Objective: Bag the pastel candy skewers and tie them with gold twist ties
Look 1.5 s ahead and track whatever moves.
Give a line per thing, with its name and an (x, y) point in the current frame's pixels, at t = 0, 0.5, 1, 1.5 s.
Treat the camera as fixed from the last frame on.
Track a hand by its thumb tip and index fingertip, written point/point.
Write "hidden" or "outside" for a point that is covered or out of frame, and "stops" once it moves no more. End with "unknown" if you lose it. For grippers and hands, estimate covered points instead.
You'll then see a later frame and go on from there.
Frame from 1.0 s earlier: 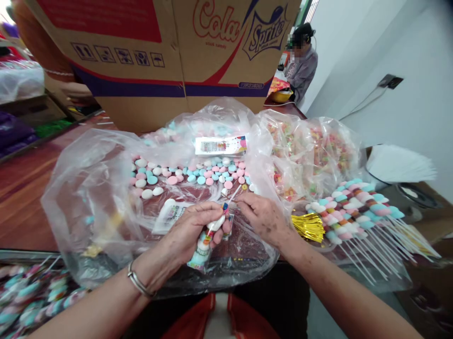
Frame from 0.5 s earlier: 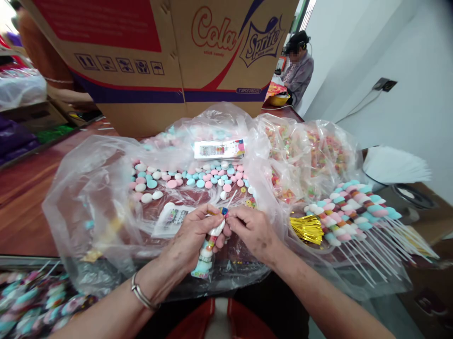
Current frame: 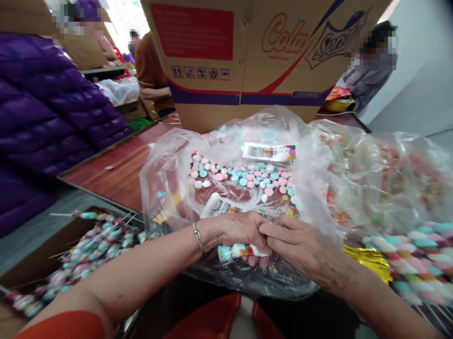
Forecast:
bagged pastel candy skewer: (244, 250) (252, 241) (259, 232) (261, 219)
left hand: (272, 259)/(272, 260) (279, 232)/(286, 226) (253, 198)/(273, 220) (249, 192)/(264, 216)

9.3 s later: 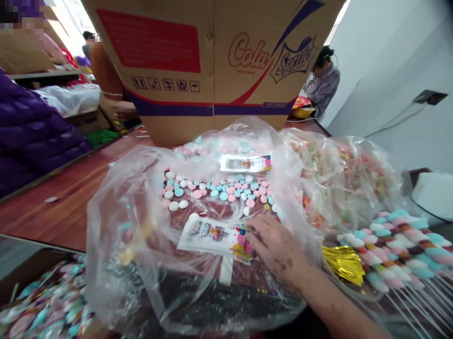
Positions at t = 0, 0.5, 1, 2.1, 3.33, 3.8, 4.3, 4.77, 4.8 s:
pastel candy skewer: hidden hidden hidden hidden hidden hidden (381, 237) (307, 229) (306, 230)
right hand: (249, 234)/(244, 236) (242, 231)/(236, 234) (243, 229)/(229, 234) (236, 223)/(231, 228) (364, 238)/(349, 237) (403, 278)/(398, 278) (439, 288)/(418, 268) (361, 255)/(341, 246) (359, 255)/(339, 246)

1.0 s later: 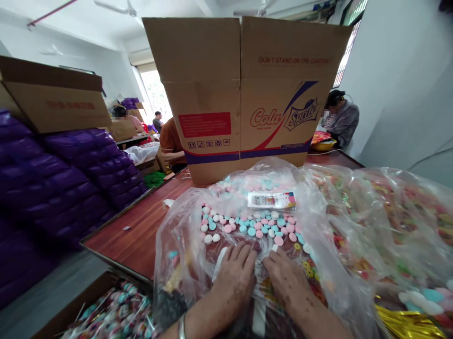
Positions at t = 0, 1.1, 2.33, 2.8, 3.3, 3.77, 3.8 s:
pastel candy skewer: hidden hidden hidden hidden outside (345, 270) (344, 270)
left hand: (252, 273)/(261, 256) (252, 255)/(248, 264) unknown
right hand: (275, 265)/(262, 270) (267, 257)/(263, 263) (419, 286)/(401, 284) outside outside (422, 310)/(394, 296) (419, 310)/(391, 296)

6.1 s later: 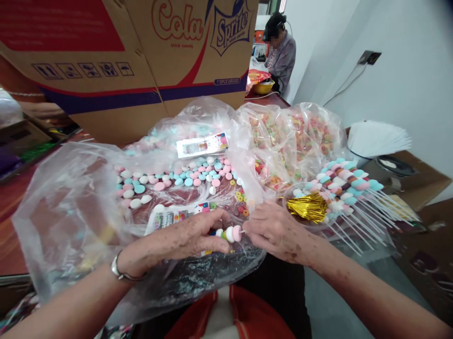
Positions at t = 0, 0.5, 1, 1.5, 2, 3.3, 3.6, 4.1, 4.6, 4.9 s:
pastel candy skewer: (221, 234) (225, 232) (212, 209) (208, 211) (206, 214) (198, 216) (199, 212) (201, 208) (204, 207) (199, 210)
printed clear candy bag: (188, 229) (186, 215) (179, 183) (179, 194) (190, 198) (180, 197) (179, 195) (182, 193) (184, 186) (184, 194)
left hand: (234, 244)/(234, 233) (244, 220)/(241, 204) (153, 172)/(154, 179) (185, 172)/(183, 180) (195, 178)/(192, 185) (181, 177)/(181, 184) (180, 175)/(180, 184) (186, 175)/(184, 186) (190, 181)/(192, 185) (184, 181)/(185, 183)
right hand: (249, 231)/(256, 240) (243, 244)/(235, 252) (238, 233)/(231, 242) (233, 231)/(228, 245) (226, 236)/(222, 233) (223, 239)/(215, 241) (226, 234)/(218, 230) (223, 225)/(218, 240) (225, 225)/(216, 222) (223, 229)/(215, 232)

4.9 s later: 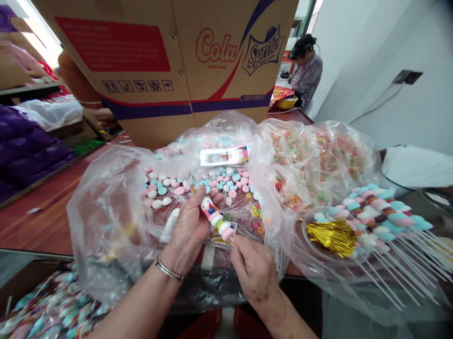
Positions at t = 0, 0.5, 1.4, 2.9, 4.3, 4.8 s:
pastel candy skewer: (217, 219) (222, 216) (217, 218) (215, 210) (218, 205) (204, 256)
printed clear candy bag: (205, 201) (209, 195) (207, 206) (212, 207) (216, 203) (203, 257)
left hand: (205, 187)/(206, 190) (217, 190)/(217, 194) (199, 182)/(205, 189) (227, 194)/(221, 203) (252, 257)/(254, 267) (237, 225)/(240, 223)
right hand: (239, 243)/(230, 244) (236, 241)/(230, 251) (240, 239)/(232, 235) (233, 233)/(229, 242) (236, 221)/(238, 228) (240, 248)/(240, 252)

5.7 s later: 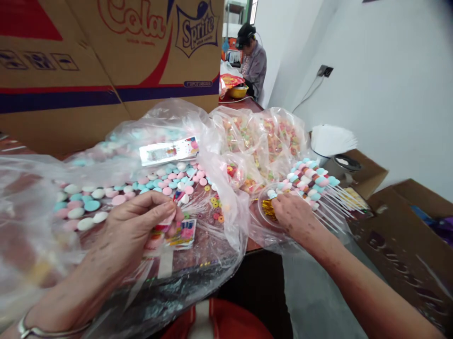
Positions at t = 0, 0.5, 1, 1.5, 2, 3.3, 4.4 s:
pastel candy skewer: (161, 229) (169, 239) (176, 243) (177, 244) (175, 246) (183, 255) (187, 260)
printed clear candy bag: (161, 231) (168, 241) (175, 246) (175, 247) (174, 249) (182, 257) (186, 262)
gold twist tie: hidden hidden hidden hidden hidden (256, 209) (203, 234)
left hand: (178, 207)/(172, 216) (190, 216)/(181, 223) (196, 220)/(189, 227) (197, 221)/(190, 229) (195, 222)/(187, 229) (201, 231)/(196, 240) (204, 235)/(199, 241)
right hand: (280, 207)/(275, 210) (278, 199)/(278, 204) (263, 208)/(264, 212) (261, 209)/(262, 210) (267, 209)/(266, 210) (260, 213)/(258, 224) (205, 240)/(204, 243)

